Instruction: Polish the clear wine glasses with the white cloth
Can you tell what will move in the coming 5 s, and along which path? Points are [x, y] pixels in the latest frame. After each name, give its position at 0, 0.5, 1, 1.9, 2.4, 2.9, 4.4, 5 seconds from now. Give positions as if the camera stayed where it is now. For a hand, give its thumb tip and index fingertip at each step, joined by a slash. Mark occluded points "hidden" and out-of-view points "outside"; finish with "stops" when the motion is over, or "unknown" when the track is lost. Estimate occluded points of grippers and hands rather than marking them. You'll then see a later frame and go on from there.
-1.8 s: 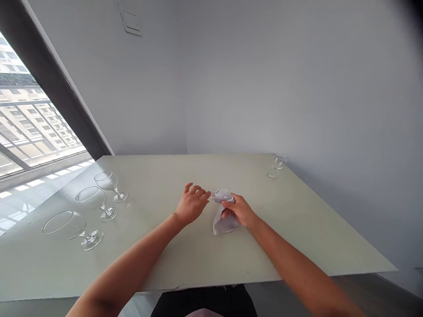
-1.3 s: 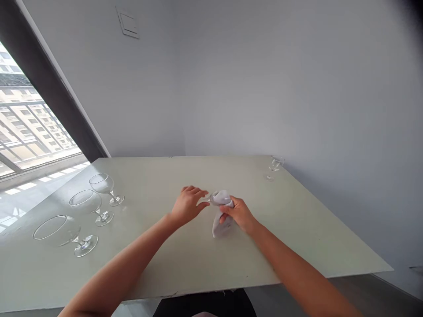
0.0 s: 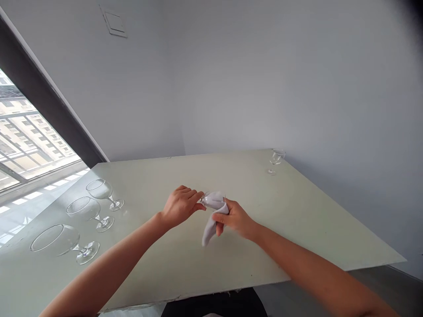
white cloth: [214, 214] [229, 181] [202, 193] [193, 196] [193, 207] [199, 198] [194, 233] [194, 233]
clear wine glass: [207, 201] [201, 198] [194, 201] [186, 190] [184, 193] [169, 190] [193, 186] [259, 163]
left hand: [205, 206]/[204, 198] [199, 202]/[199, 217] [197, 208]/[198, 213] [186, 198]/[184, 186] [191, 196]/[191, 188] [180, 188]/[178, 184] [195, 202]/[185, 188] [198, 204]/[196, 197]
right hand: [214, 213]/[209, 208] [236, 188]/[225, 182] [205, 191]/[200, 196] [191, 200]/[187, 198] [193, 200]/[193, 204] [200, 195]/[197, 194] [196, 197]/[198, 199] [254, 171]/[254, 174]

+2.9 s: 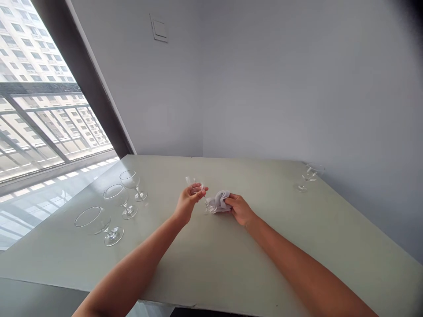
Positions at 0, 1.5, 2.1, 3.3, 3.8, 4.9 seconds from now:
white cloth: [220, 203] [215, 239] [215, 239] [215, 239] [224, 221] [221, 215]
clear wine glass: [198, 191] [220, 191] [290, 176] stops
clear wine glass: [133, 184] [133, 184] [133, 184] [130, 187] [157, 179] [215, 195]
left hand: [205, 190]/[202, 185] [219, 207]/[210, 191] [220, 209]/[218, 202] [143, 184]/[129, 188] [166, 179]/[168, 182] [211, 202]/[209, 190]
right hand: [223, 200]/[220, 199] [219, 201]/[220, 204] [281, 183]/[281, 186] [231, 226]/[223, 216] [219, 206]/[224, 207] [232, 190]/[228, 199]

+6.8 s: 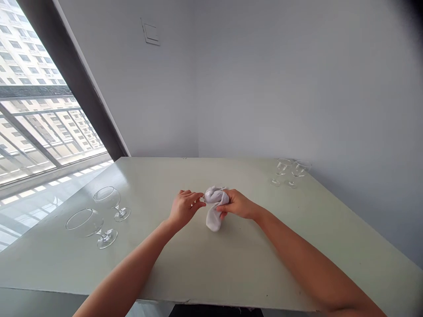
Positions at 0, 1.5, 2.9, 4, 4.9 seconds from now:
white cloth: [215, 206] [215, 211] [211, 189] [211, 195] [200, 218]
clear wine glass: [208, 197] [209, 196] [206, 189] [198, 188] [188, 182]
left hand: [203, 201]/[203, 199] [206, 203]/[205, 198] [204, 201]/[205, 197] [203, 186]/[198, 178] [189, 183]/[182, 178]
right hand: [217, 210]/[214, 206] [217, 205]/[215, 204] [215, 190]/[208, 189] [219, 185]/[217, 189] [204, 200]/[198, 209]

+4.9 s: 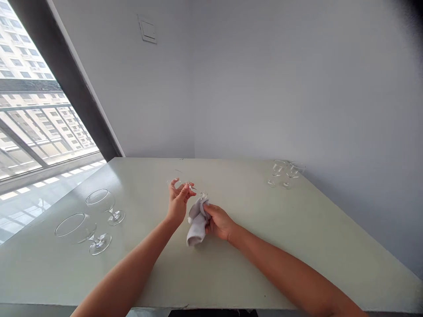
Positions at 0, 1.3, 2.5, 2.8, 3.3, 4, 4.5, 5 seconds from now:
white cloth: [198, 221] [202, 237] [201, 236] [203, 237] [218, 212] [202, 212] [226, 210] [217, 206]
clear wine glass: [187, 185] [259, 172] stops
clear wine glass: [104, 205] [104, 205] [101, 209] [108, 201] [197, 186] [201, 194] stops
left hand: [188, 186]/[180, 180] [202, 199]/[199, 190] [123, 207]/[103, 207] [124, 199]/[119, 198] [192, 194]/[192, 193] [192, 199]/[195, 196] [193, 199]/[195, 198] [195, 202]/[197, 200]
right hand: [202, 202]/[196, 212] [256, 179]/[256, 180] [210, 203]/[205, 207] [206, 206]/[210, 211] [229, 187]/[233, 188] [205, 203]/[202, 192] [233, 192]/[227, 183] [214, 197]/[210, 187]

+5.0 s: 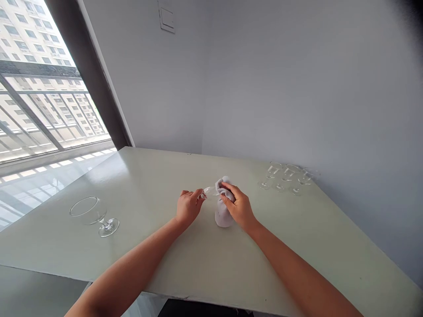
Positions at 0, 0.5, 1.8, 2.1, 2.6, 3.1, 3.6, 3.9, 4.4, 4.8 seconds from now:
white cloth: [224, 204] [242, 211] [227, 224] [222, 222] [227, 236] [225, 235] [226, 235] [224, 227] [236, 204] [225, 201]
clear wine glass: [210, 191] [211, 191] [215, 201] [221, 203] [224, 217] [224, 223] [225, 226] [227, 217] [226, 217] [219, 205]
left hand: [202, 197]/[203, 196] [202, 197]/[204, 195] [208, 202]/[211, 198] [209, 203]/[217, 196] [219, 221]/[220, 215] [221, 223]/[217, 225] [219, 227]/[212, 231] [218, 212]/[223, 207] [219, 218]/[216, 232] [212, 213]/[208, 222]
right hand: [223, 195]/[219, 184] [240, 187]/[238, 189] [226, 219]/[217, 203] [223, 214]/[217, 204] [232, 229]/[224, 221] [233, 241]/[223, 230] [233, 243]/[222, 231] [236, 221]/[227, 213] [249, 217]/[231, 215] [232, 227]/[220, 212]

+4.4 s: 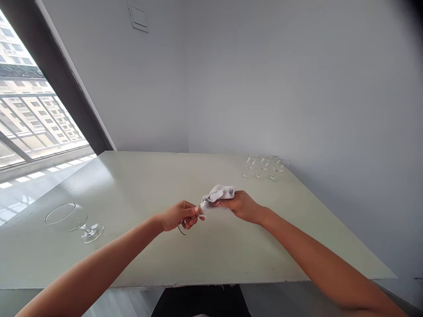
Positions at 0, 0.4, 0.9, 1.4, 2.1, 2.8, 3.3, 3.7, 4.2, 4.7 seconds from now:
white cloth: [218, 195] [207, 193] [214, 188] [216, 182] [201, 199] [202, 210] [206, 220] [206, 220] [206, 220] [204, 222]
clear wine glass: [205, 205] [201, 197] [206, 194] [210, 188] [198, 176] [189, 169] [219, 172] [237, 166] stops
left hand: [200, 208]/[200, 222] [196, 205]/[193, 214] [198, 203]/[198, 207] [206, 198]/[207, 201] [199, 183]/[202, 185] [193, 174]/[191, 176] [219, 182]/[215, 177] [190, 204]/[190, 198] [116, 236]/[104, 234] [93, 222]/[79, 220]
right hand: [229, 205]/[213, 204] [213, 215]/[201, 202] [213, 175]/[215, 186] [221, 181]/[221, 183] [201, 197]/[200, 198] [200, 204]/[201, 208] [215, 184]/[215, 187] [233, 174]/[232, 178] [232, 178]/[232, 175] [210, 216]/[209, 221]

